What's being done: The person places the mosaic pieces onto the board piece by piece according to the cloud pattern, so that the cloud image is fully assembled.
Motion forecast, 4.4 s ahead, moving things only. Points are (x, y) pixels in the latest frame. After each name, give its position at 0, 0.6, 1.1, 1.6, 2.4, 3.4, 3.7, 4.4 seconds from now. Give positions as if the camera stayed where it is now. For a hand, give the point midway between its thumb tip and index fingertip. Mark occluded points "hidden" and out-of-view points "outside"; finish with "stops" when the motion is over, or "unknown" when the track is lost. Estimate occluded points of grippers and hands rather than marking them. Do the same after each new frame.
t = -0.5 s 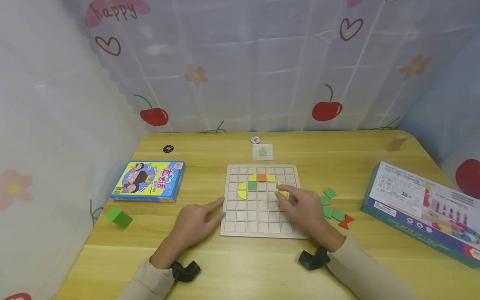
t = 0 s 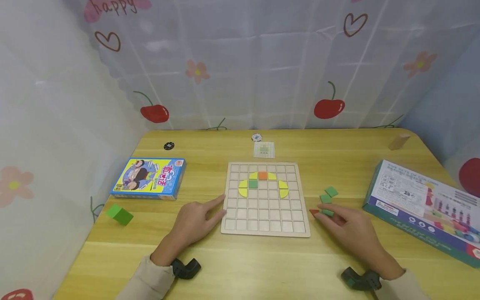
green square tile: (322, 217) (321, 218) (321, 218) (293, 216) (262, 183) stops
right hand: (317, 213) (327, 223) (326, 223) (297, 218) (267, 184) (282, 182) (309, 191) (331, 210)

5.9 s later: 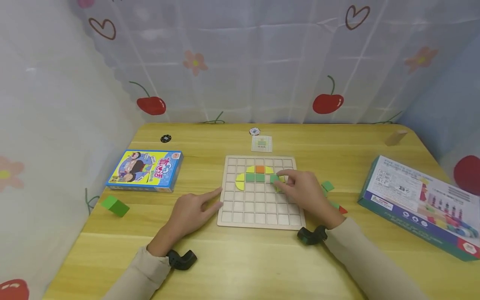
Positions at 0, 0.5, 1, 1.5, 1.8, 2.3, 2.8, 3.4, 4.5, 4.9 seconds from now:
green square tile: (335, 206) (335, 206) (335, 206) (335, 206) (335, 206) (333, 206) (333, 205) (310, 200) (270, 188) (270, 187)
right hand: (277, 181) (272, 178) (274, 178) (302, 182) (330, 196) (335, 207) (335, 207) (314, 202) (274, 189) (305, 192)

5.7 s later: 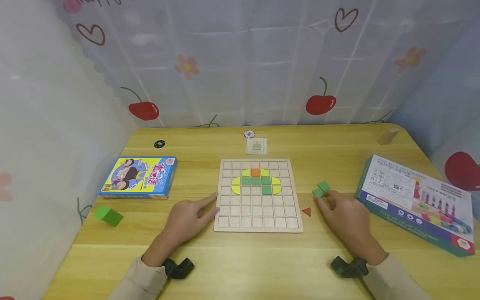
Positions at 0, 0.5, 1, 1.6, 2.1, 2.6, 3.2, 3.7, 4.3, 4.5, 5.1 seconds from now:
green square tile: (318, 193) (288, 186) (257, 190) stops
green square tile: (324, 186) (324, 186) (324, 186) (324, 186) (323, 185) (323, 185) (284, 190) (246, 189) stops
right hand: (322, 197) (293, 189) (261, 191) (269, 189) (323, 186) (327, 187) (288, 192) (249, 191) (250, 192) (250, 194) (291, 206)

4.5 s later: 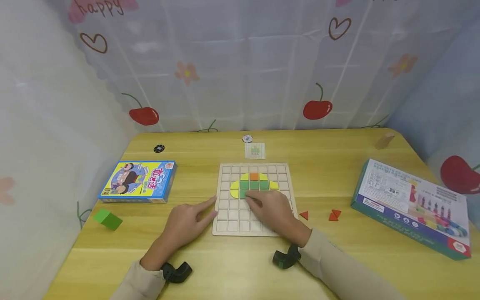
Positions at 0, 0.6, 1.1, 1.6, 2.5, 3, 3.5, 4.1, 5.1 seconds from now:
red triangle tile: (305, 215) (305, 214) (304, 214) (305, 211) (246, 203) stops
red triangle tile: (333, 217) (333, 217) (333, 217) (333, 217) (333, 217) (333, 217) (333, 217) (333, 215) (320, 211)
right hand: (247, 197) (288, 209) (307, 216) (306, 213) (246, 205) (246, 203) (283, 204) (332, 215) (320, 214)

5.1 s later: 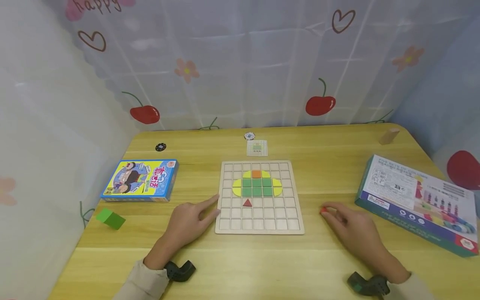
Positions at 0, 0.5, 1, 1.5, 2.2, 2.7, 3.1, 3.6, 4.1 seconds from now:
red triangle tile: (324, 209) (268, 207) (257, 203) stops
red triangle tile: (341, 210) (341, 210) (341, 210) (341, 210) (341, 208) (341, 208) (335, 207) (288, 206) (269, 202)
right hand: (324, 211) (271, 209) (257, 204) (257, 203) (316, 202) (341, 209) (333, 209) (288, 209) (269, 205)

